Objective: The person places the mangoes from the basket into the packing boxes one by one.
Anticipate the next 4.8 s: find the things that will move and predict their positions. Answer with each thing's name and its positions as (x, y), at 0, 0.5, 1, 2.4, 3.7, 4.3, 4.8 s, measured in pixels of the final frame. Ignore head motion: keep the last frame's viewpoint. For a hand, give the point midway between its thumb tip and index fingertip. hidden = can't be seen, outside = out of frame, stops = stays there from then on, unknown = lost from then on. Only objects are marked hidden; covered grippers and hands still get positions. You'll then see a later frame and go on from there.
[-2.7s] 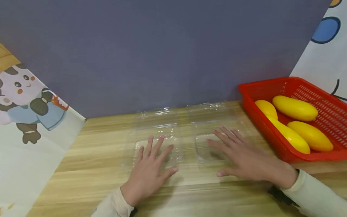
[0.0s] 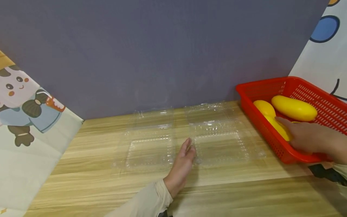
curved yellow mango: (284, 133) (284, 129) (283, 125) (270, 118) (227, 142) (225, 144) (222, 145)

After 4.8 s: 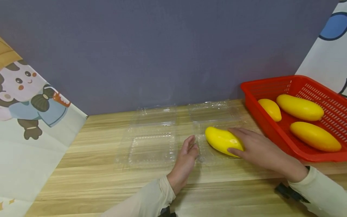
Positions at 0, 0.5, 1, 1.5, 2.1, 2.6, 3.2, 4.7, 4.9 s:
curved yellow mango: (224, 142) (221, 143) (217, 145) (213, 145) stops
right hand: (230, 140) (225, 141) (220, 142) (217, 143) (218, 141) (220, 145) stops

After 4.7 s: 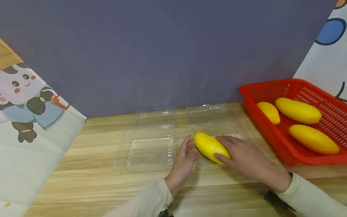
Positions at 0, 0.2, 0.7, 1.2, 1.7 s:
right hand: (218, 147) (217, 147) (221, 142) (253, 119) (288, 118)

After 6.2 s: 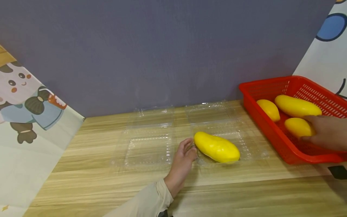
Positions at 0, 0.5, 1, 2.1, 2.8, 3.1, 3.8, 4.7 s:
orange-yellow mango: hidden hidden (300, 123) (262, 125) (238, 132) (235, 134) (234, 134) (231, 134)

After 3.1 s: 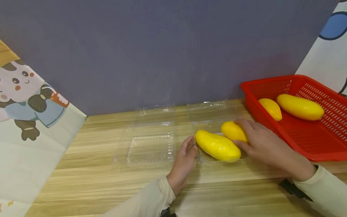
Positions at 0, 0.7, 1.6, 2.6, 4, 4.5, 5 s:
orange-yellow mango: (237, 133) (235, 133) (232, 133) (231, 135) (227, 133) (225, 135) (224, 135)
right hand: (237, 133) (233, 132) (231, 132) (233, 135) (222, 141) (218, 143) (217, 143)

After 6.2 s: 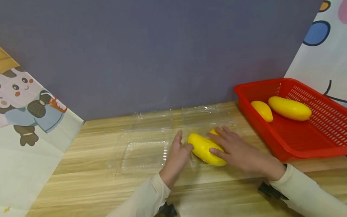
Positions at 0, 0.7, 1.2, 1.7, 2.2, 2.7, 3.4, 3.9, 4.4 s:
orange-yellow mango: (219, 137) (226, 140) stops
clear plastic clamshell box: (210, 134) (210, 134) (210, 134) (211, 135) (210, 132) (210, 129) (211, 125) (213, 126) (215, 131)
left hand: (188, 138) (183, 112) (183, 103) (183, 105) (181, 103) (179, 98) (178, 95) (180, 97) (180, 107)
right hand: (211, 142) (216, 107) (222, 105) (223, 104) (222, 98) (226, 92) (235, 84) (240, 89) (245, 104)

